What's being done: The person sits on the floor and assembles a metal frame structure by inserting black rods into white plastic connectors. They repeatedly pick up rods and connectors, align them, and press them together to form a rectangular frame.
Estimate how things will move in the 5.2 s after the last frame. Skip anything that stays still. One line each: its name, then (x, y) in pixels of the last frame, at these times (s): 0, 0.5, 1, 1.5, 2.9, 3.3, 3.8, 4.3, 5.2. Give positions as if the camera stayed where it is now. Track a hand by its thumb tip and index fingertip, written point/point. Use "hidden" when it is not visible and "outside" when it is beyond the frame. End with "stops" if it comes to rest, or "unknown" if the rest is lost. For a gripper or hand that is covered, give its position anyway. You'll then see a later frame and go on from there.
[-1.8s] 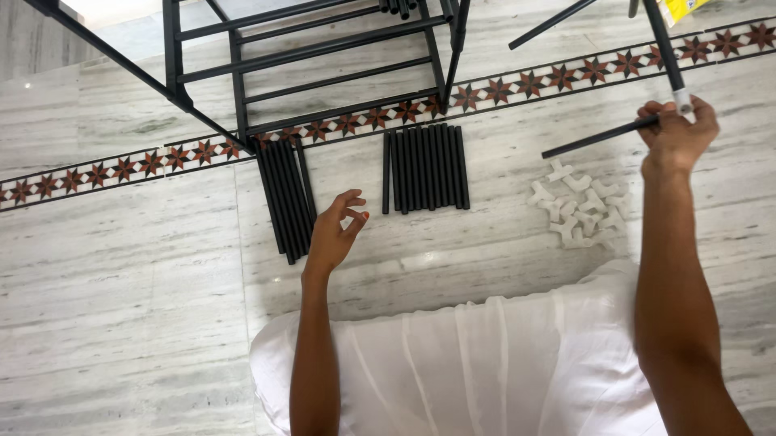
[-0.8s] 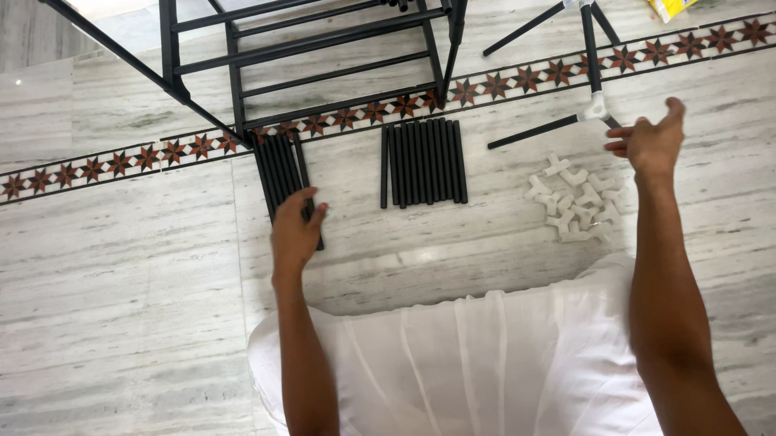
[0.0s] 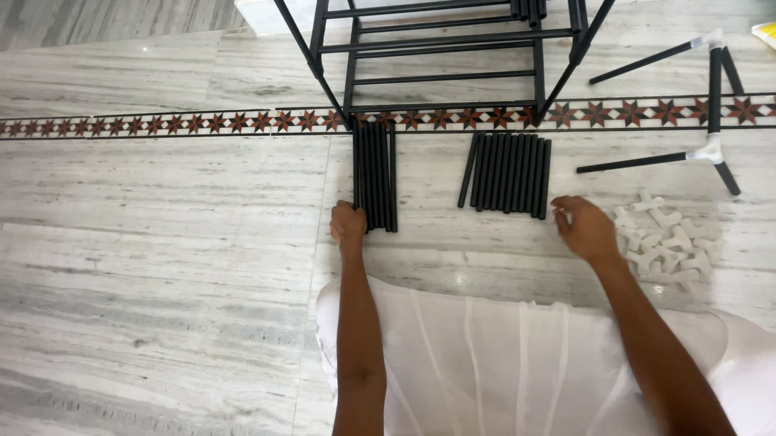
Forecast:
long black rod: (393, 177) (393, 177) (397, 159) (419, 167) (437, 172) stops
long black rod: hidden hidden (386, 162) (386, 162) (505, 220) (506, 233) (503, 237) (490, 241) (469, 245)
white plastic connector: hidden hidden (620, 215) (602, 188) (558, 212) (596, 204) (573, 219) (580, 225) (573, 244)
left hand: (361, 211)/(351, 209) (464, 214)/(459, 194) (404, 191)/(392, 182) (402, 204)/(398, 205) (496, 236)/(502, 226) (507, 236)/(500, 244) (505, 242)/(496, 247) (500, 242)/(488, 249) (488, 252)/(455, 262)
right hand: (559, 214)/(555, 202) (618, 228)/(643, 214) (619, 230)/(632, 218) (602, 198)/(612, 187) (577, 202)/(556, 202) (602, 216)/(605, 182) (580, 221)/(563, 208) (584, 229)/(569, 220) (566, 250)/(562, 237)

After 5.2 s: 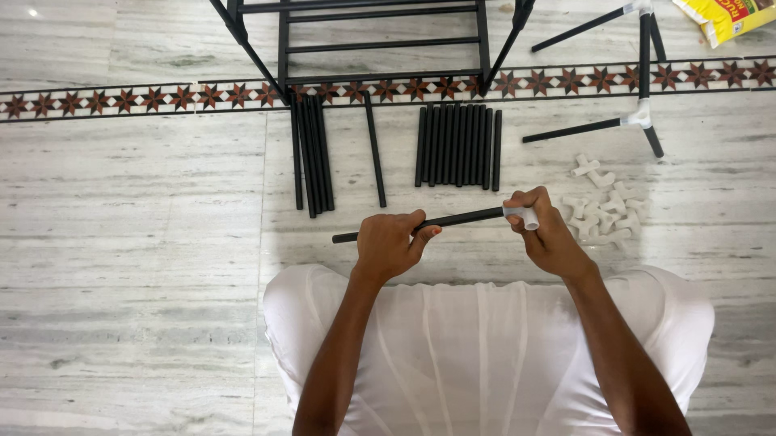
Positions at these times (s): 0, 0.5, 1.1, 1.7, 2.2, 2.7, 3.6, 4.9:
long black rod: (420, 225) (455, 233) (336, 185) (341, 199) (375, 182) (381, 184) (379, 185) (347, 206)
white plastic connector: (521, 216) (522, 213) (284, 113) (308, 153) (295, 173) (294, 177) (288, 176) (284, 157)
white plastic connector: hidden hidden hidden hidden (502, 179) (479, 187) (475, 192) (409, 252)
left hand: (440, 231)/(409, 243) (460, 228)/(451, 247) (318, 169)/(335, 161) (329, 185)/(344, 177) (378, 175)/(368, 166) (389, 183)/(378, 176) (390, 181)/(379, 180) (331, 190)/(343, 201)
right hand: (516, 221)/(511, 210) (516, 214)/(519, 202) (525, 215)/(530, 195) (562, 205)/(558, 191) (502, 181)/(506, 169) (480, 193)/(476, 181) (468, 201)/(473, 185) (417, 261)/(410, 242)

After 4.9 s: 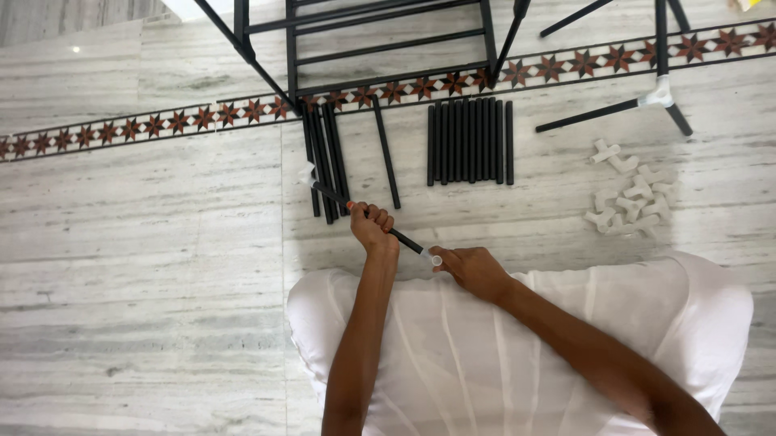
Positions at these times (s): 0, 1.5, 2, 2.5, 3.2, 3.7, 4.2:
long black rod: (369, 217) (363, 219) (360, 209) (367, 199) (389, 202) (395, 193) (397, 223)
white plastic connector: (307, 174) (289, 199) (280, 179) (297, 162) (358, 135) (383, 115) (400, 159)
white plastic connector: (432, 258) (439, 239) (443, 236) (442, 234) (423, 268) (406, 268) (395, 289)
short black rod: (509, 143) (509, 143) (509, 143) (509, 143) (515, 156) (521, 161) (487, 168)
left hand: (353, 202)/(365, 212) (339, 199)/(359, 221) (334, 194)/(357, 217) (356, 195)/(377, 195) (383, 193)/(396, 197) (390, 187)/(402, 181) (397, 189)/(412, 191)
right hand: (441, 267)/(432, 248) (432, 246)/(438, 228) (436, 245)/(439, 229) (437, 241)/(439, 228) (506, 197)/(522, 178) (511, 196)/(516, 186) (503, 202)/(500, 172)

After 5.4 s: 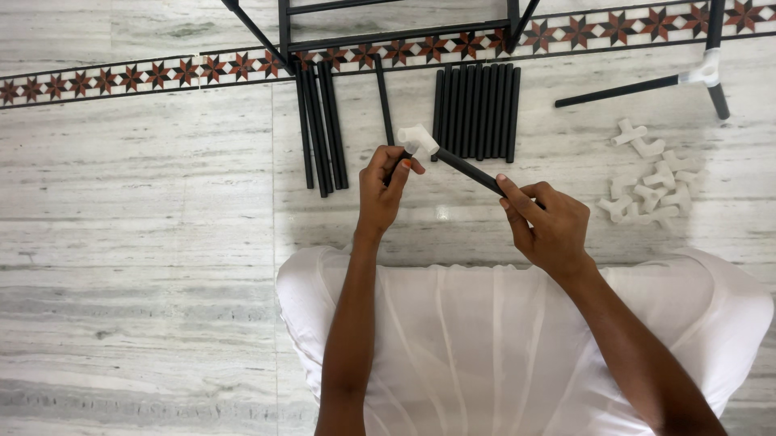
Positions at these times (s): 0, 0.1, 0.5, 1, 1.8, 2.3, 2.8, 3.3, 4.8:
long black rod: (383, 188) (383, 189) (380, 194) (387, 205) (396, 208) (398, 207) (396, 210) (390, 173) (356, 163)
white plastic connector: (417, 140) (417, 142) (424, 142) (424, 159) (434, 164) (438, 156) (442, 162) (433, 122) (375, 84)
short black rod: (483, 179) (482, 180) (487, 177) (488, 191) (501, 196) (505, 189) (498, 201) (499, 155) (384, 57)
left hand: (406, 157)/(410, 156) (406, 157)/(409, 157) (411, 161)/(405, 160) (415, 171)/(421, 155) (428, 174)/(424, 186) (430, 170)/(426, 182) (436, 175)/(430, 186) (406, 155)/(418, 164) (366, 131)/(366, 124)
right hand: (501, 197)/(498, 177) (502, 199)/(500, 178) (504, 197)/(502, 175) (502, 207)/(499, 188) (517, 216)/(501, 194) (519, 205)/(498, 174) (516, 224)/(507, 203) (534, 132)/(514, 134) (515, 151)/(500, 150)

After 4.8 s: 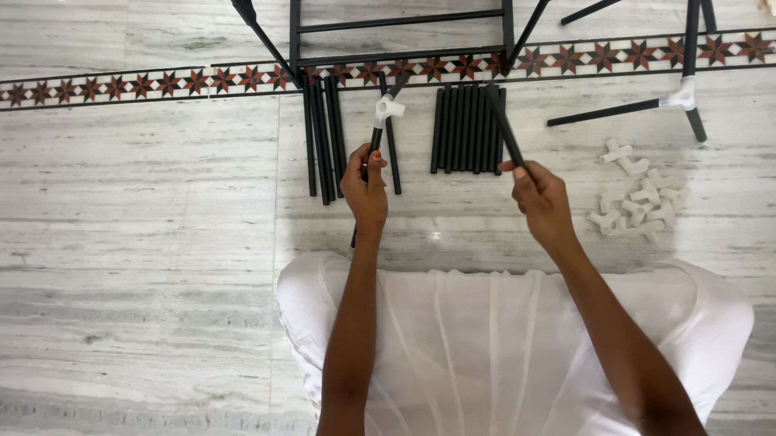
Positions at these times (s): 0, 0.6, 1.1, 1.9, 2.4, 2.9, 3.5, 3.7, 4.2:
long black rod: (366, 182) (382, 187) (385, 191) (383, 217) (395, 219) (390, 213) (384, 189) (368, 173) (339, 170)
white plastic connector: (387, 109) (412, 127) (414, 136) (418, 169) (437, 175) (436, 183) (416, 166) (378, 126) (303, 152)
short black rod: (399, 85) (452, 109) (461, 119) (437, 118) (452, 121) (460, 122) (477, 106) (431, 83) (294, 61)
short black rod: (507, 133) (466, 174) (470, 174) (473, 204) (483, 209) (480, 223) (472, 226) (467, 177) (404, 127)
left hand: (377, 151)/(376, 145) (394, 162)/(410, 160) (393, 159)/(411, 176) (431, 157)/(435, 164) (441, 162)/(445, 174) (444, 180)/(446, 192) (409, 185)/(414, 152) (382, 150)/(380, 137) (342, 153)/(317, 138)
right hand: (517, 173)/(502, 172) (484, 201)/(483, 173) (497, 200)/(492, 175) (495, 228)/(493, 203) (503, 233)/(505, 212) (494, 241)/(479, 239) (491, 232)/(449, 234) (567, 187)/(493, 191) (483, 188)/(487, 156)

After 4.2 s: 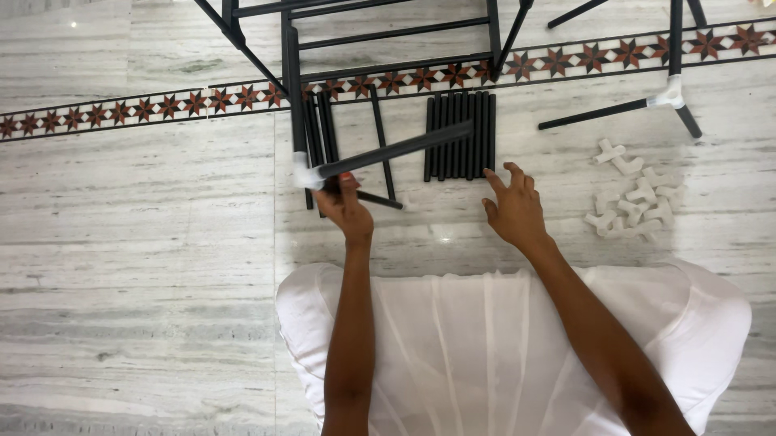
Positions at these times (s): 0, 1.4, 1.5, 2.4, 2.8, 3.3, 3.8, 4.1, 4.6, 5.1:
long black rod: (339, 190) (308, 177) (312, 168) (376, 138) (336, 115) (373, 121) (399, 133) (410, 141) (416, 133) (335, 114)
white plastic connector: (306, 174) (207, 208) (202, 172) (324, 57) (299, 23) (375, 32) (423, 47) (443, 57) (453, 42) (310, 23)
white plastic connector: hidden (394, 163) (398, 177) (432, 225) (374, 218) (367, 224) (374, 233) (380, 236) (381, 239) (371, 227)
short black rod: (295, 91) (265, 270) (251, 169) (350, 23) (393, 30) (447, 39) (502, 48) (512, 72) (537, 61) (450, 47)
short black rod: (398, 148) (212, 282) (201, 261) (252, 58) (300, 50) (358, 40) (415, 31) (442, 40) hidden hidden
short black rod: (491, 134) (502, 158) (486, 157) (439, 193) (408, 207) (386, 228) (397, 227) (407, 225) (416, 231) (426, 199)
left hand: (342, 174)/(318, 160) (347, 167)/(356, 163) (351, 164)/(360, 161) (396, 180)/(425, 177) (346, 162)/(365, 141) (360, 163)/(387, 153) (378, 172)/(407, 168) (387, 180)/(412, 169) (389, 183)/(415, 174) (338, 166)/(359, 188)
right hand: (486, 202)/(488, 170) (510, 181)/(514, 160) (503, 187)/(495, 166) (438, 219)/(441, 219) (447, 218)/(446, 208) (451, 238)/(438, 225) (463, 256)/(440, 242) (456, 264)/(439, 247) (453, 270)/(432, 248) (474, 188)/(469, 172)

